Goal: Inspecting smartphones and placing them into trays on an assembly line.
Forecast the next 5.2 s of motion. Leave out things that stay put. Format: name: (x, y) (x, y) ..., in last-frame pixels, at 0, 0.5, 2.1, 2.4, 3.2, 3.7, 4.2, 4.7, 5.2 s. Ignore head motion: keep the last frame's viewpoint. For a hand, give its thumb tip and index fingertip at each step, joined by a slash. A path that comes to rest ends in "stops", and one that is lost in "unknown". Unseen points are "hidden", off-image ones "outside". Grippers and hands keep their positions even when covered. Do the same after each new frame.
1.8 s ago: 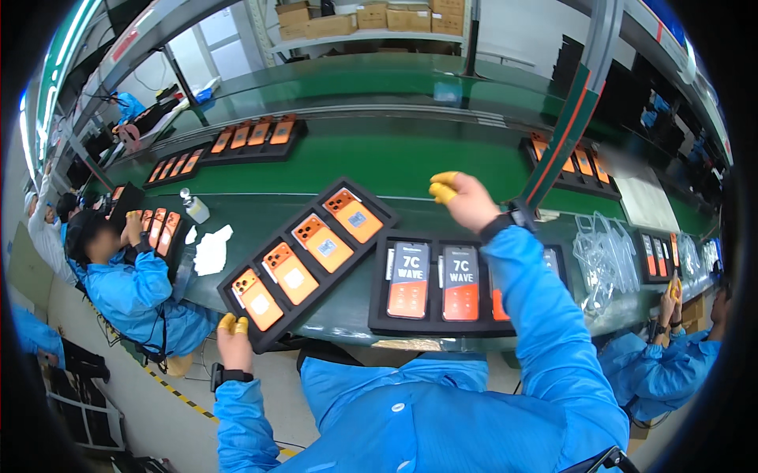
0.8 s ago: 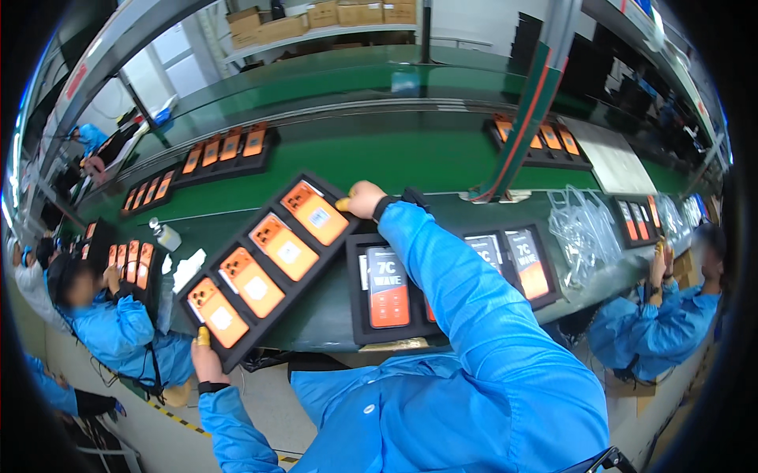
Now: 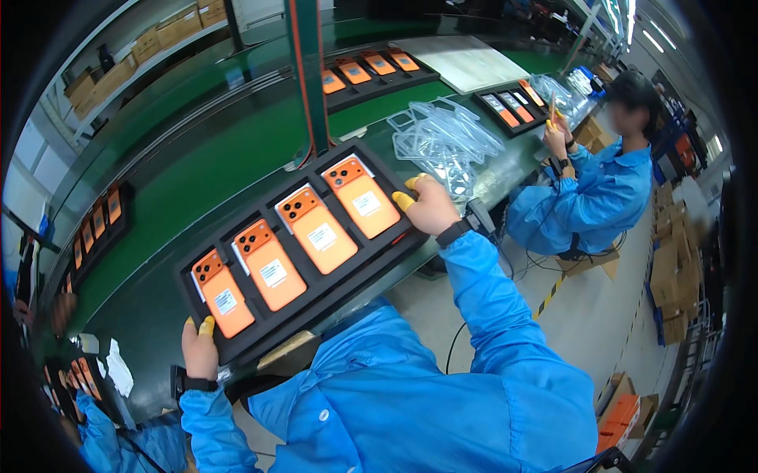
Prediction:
orange 7C Wave smartphone: (360, 196) (373, 199) (367, 202) (367, 202) (367, 202) (367, 202) (362, 201) (370, 187) (387, 187)
clear phone case: hidden hidden hidden hidden (456, 125) (255, 329) (243, 343) (261, 348) (275, 331)
right hand: (398, 196)/(408, 189) (403, 204)/(407, 192) (636, 58)/(625, 50) (492, 116)/(494, 104) (460, 168)/(467, 164) (314, 348)/(305, 336) (361, 218)/(381, 199) (370, 199)/(386, 188) (409, 184)/(402, 171)

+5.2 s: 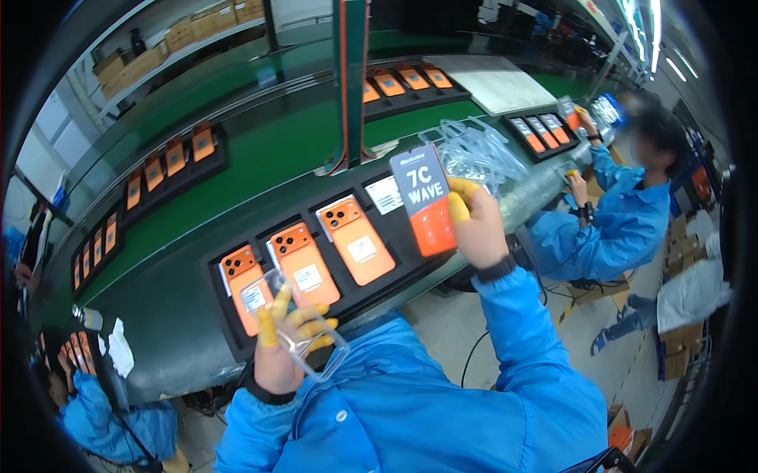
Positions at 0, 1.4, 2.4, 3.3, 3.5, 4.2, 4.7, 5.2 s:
orange 7C Wave smartphone: (425, 200) (318, 313) (302, 298) (296, 315) (288, 323) (295, 337) (295, 346) (312, 378)
clear phone case: (302, 328) (318, 315) (310, 283) (302, 297) (295, 306) (297, 334) (297, 343) (312, 375)
left hand: (254, 308)/(291, 284) (285, 310)/(299, 290) (283, 300)/(254, 275) (255, 299)/(260, 279) (241, 302)/(274, 284) (251, 344)/(261, 316) (257, 359)/(262, 338) (276, 379)/(286, 354)
right hand: (447, 199)/(440, 186) (355, 313)/(345, 300) (329, 311)/(329, 295) (331, 319)/(321, 308) (328, 329)/(317, 323) (357, 340)/(334, 333) (362, 344)/(350, 348) (328, 351)/(313, 334)

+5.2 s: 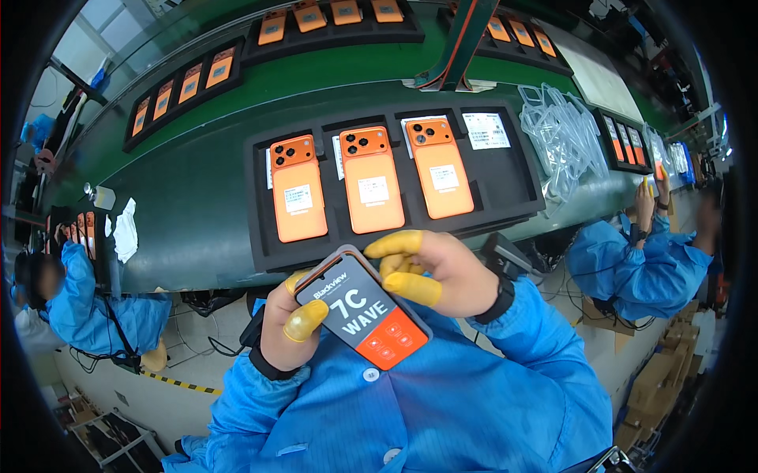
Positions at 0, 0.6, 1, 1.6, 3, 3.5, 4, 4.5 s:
orange 7C Wave smartphone: (361, 310) (367, 307) (353, 284) (315, 261) (331, 266) (345, 272) (387, 222) (447, 233)
clear phone case: (361, 306) (367, 304) (353, 284) (315, 261) (331, 266) (345, 272) (387, 222) (447, 233)
black foam tray of orange phones: (181, 92) (181, 92) (181, 92) (181, 92) (181, 92) (181, 92) (181, 92) (243, 62)
left hand: (318, 302)/(334, 271) (327, 305)/(345, 277) (334, 302)/(348, 282) (322, 309)/(313, 252) (255, 276)/(281, 255) (279, 278)/(299, 259) (189, 169)/(211, 169) (186, 108)/(180, 122)
right hand: (390, 282)/(376, 256) (362, 263)/(352, 254) (364, 238)/(354, 229) (392, 275)/(379, 290) (403, 262)/(388, 258) (411, 261)/(396, 259) (444, 227)/(413, 221) (495, 242)/(480, 243)

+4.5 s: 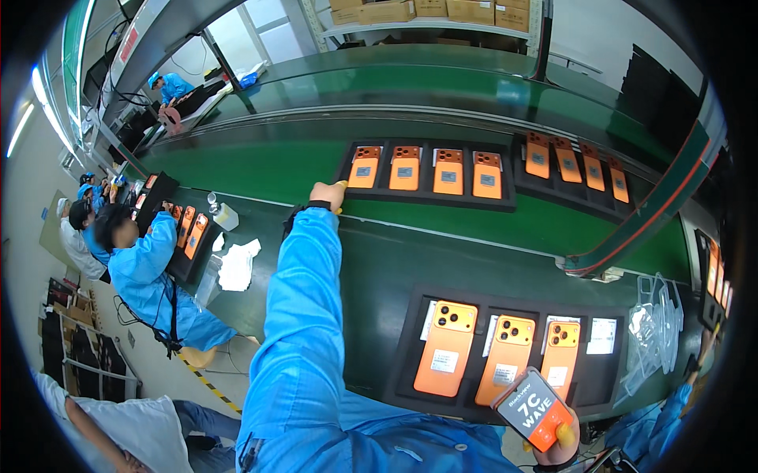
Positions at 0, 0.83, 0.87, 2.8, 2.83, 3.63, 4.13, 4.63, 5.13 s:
orange 7C Wave smartphone: (535, 409) (531, 407) (531, 406) (482, 433) (482, 432) (474, 424) (474, 424) (478, 422) (481, 425)
clear phone case: (535, 409) (531, 407) (531, 406) (482, 433) (482, 432) (474, 424) (474, 424) (478, 422) (481, 425)
black foam tray of orange phones: (426, 174) (410, 202) (402, 208) (373, 328) stops
left hand: (348, 182)/(335, 188) (308, 223)/(316, 222) (302, 235)/(310, 234) (434, 426)/(446, 429) (434, 426)/(445, 430) (444, 440)/(460, 408) (441, 433)/(455, 410) (440, 421)/(458, 413) (443, 427)/(461, 412)
right hand: (565, 428)/(554, 425) (561, 422)/(546, 410) (562, 422)/(547, 410) (517, 439)/(501, 422) (515, 439)/(499, 422) (496, 449)/(485, 447) (498, 448)/(486, 449) (503, 450)/(492, 447) (508, 455)/(492, 454)

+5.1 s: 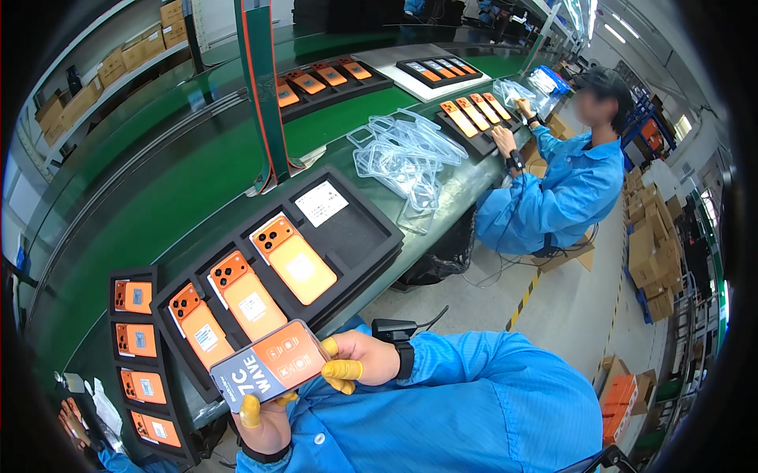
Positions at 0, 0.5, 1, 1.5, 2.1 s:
left hand: (242, 394)/(252, 370) (247, 403)/(246, 374) (245, 399)/(233, 370) (256, 411)/(231, 374) (257, 405)/(244, 369)
right hand: (323, 368)/(320, 377) (324, 372)/(321, 381) (322, 353)/(325, 365) (322, 362)/(331, 375) (310, 352)/(302, 356)

